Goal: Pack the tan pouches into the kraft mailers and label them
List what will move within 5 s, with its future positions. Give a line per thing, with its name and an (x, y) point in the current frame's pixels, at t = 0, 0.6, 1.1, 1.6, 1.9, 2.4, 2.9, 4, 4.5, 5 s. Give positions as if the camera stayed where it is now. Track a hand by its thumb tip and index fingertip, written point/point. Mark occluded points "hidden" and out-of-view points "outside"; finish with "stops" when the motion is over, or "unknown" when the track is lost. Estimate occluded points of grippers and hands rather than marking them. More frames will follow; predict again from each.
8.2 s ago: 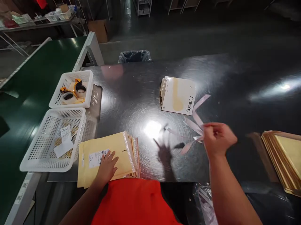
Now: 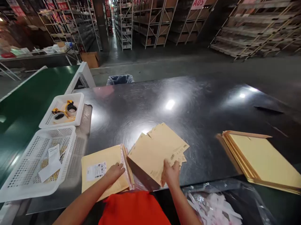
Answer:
kraft mailer with label: (104, 171) (101, 176) (110, 169) (108, 165) (109, 167) (108, 168) (108, 168) (108, 169) (106, 173) hidden
bunch of pink peel-off strips: hidden hidden hidden hidden hidden hidden (192, 133) (140, 152) (136, 160) (167, 161)
left hand: (119, 171)/(123, 172) (122, 173)/(125, 173) (128, 171)/(129, 171) (128, 171)/(132, 168) (115, 175)/(115, 163) (115, 175)/(114, 163) (115, 176)/(114, 163) (117, 178)/(119, 161) (91, 170)/(91, 172) (89, 191)/(89, 193)

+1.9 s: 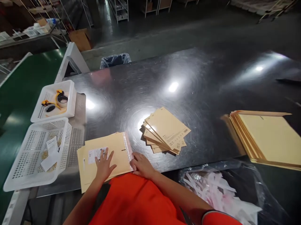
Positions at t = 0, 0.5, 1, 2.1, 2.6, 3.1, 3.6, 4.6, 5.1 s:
tan pouch: (168, 128) (168, 128) (168, 128) (168, 128) (168, 128) (169, 126) (138, 144) (133, 149) hidden
bunch of pink peel-off strips: hidden hidden (195, 119) (138, 140) (134, 148) (166, 147) (157, 167) (147, 163) (151, 156)
left hand: (113, 164)/(113, 152) (113, 163)/(112, 152) (113, 164)/(112, 152) (115, 166)/(117, 150) (89, 161)/(90, 162) (86, 180)/(87, 181) (115, 162)/(120, 159) (123, 161)/(124, 162) (115, 166)/(117, 152)
right hand: (133, 169)/(132, 165) (138, 157)/(137, 151) (186, 130)/(175, 128) (119, 140)/(120, 142) (130, 162)/(130, 157) (178, 134)/(184, 138) (151, 144)/(152, 140) (132, 146)/(130, 144) (133, 163)/(133, 161)

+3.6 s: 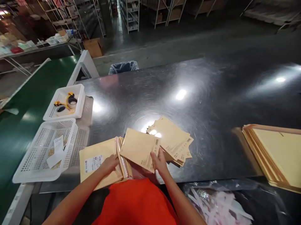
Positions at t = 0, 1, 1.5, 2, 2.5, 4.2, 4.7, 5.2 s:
kraft mailer with label: (100, 164) (104, 164) (106, 165) (107, 165) (106, 165) hidden hidden hidden
kraft mailer with label: hidden hidden hidden hidden hidden (98, 167) (99, 167) (104, 164)
tan pouch: (140, 149) (135, 155) hidden hidden hidden hidden hidden hidden
tan pouch: (171, 136) (171, 136) (171, 136) (171, 136) (171, 136) (176, 144) (135, 162) hidden
bunch of pink peel-off strips: (159, 176) (148, 171) (153, 164) (149, 157) (146, 151) (194, 170) (159, 176) (164, 159)
left hand: (116, 166)/(122, 164) (124, 166)/(125, 168) (115, 171)/(118, 156) (112, 175)/(115, 158) (113, 176)/(116, 158) (108, 173)/(114, 165) (115, 168)/(118, 169) (118, 166)/(125, 160)
right hand: (154, 151)/(155, 147) (133, 151)/(132, 149) (134, 169)/(134, 168) unknown

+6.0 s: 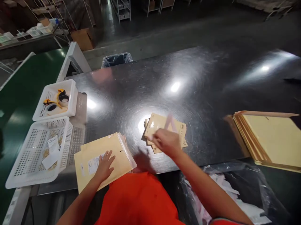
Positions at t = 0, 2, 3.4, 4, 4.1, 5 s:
kraft mailer with label: hidden (94, 162) (106, 160) (106, 159) (106, 159) (101, 159)
tan pouch: (165, 127) (173, 136) hidden hidden hidden hidden
bunch of pink peel-off strips: (169, 124) (192, 177) (151, 180) (144, 169) hidden hidden
left hand: (109, 168)/(115, 157) (97, 171)/(98, 167) (118, 162)/(122, 153) (109, 165)/(112, 154) (109, 166)/(113, 154) (116, 165)/(117, 150)
right hand: (154, 136)/(155, 139) (182, 141)/(183, 140) (127, 159)/(126, 157) (142, 146)/(144, 150) unknown

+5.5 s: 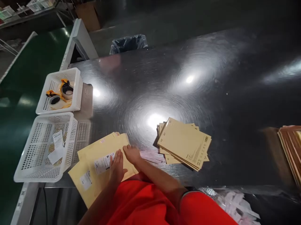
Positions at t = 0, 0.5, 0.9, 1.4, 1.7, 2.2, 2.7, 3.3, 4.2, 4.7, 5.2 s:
kraft mailer with label: hidden hidden (90, 176) (104, 168) (106, 171) (117, 171) (116, 164) (115, 164) (114, 162) (75, 169) hidden
tan pouch: (185, 141) (185, 141) (182, 141) (149, 147) (143, 160) hidden hidden hidden hidden hidden hidden
bunch of pink peel-off strips: (151, 156) (170, 166) (188, 176) (176, 199) (169, 186) (157, 181) (176, 178) (169, 165) (158, 165) (188, 161) hidden
right hand: (127, 150)/(127, 150) (148, 163)/(149, 163) (198, 151)/(205, 154) (165, 158)/(165, 149) (157, 163)/(151, 154) (135, 165)/(131, 162) (146, 169)/(146, 168) (140, 158)/(142, 160) (138, 173)/(138, 173) (199, 148)/(201, 148) unknown

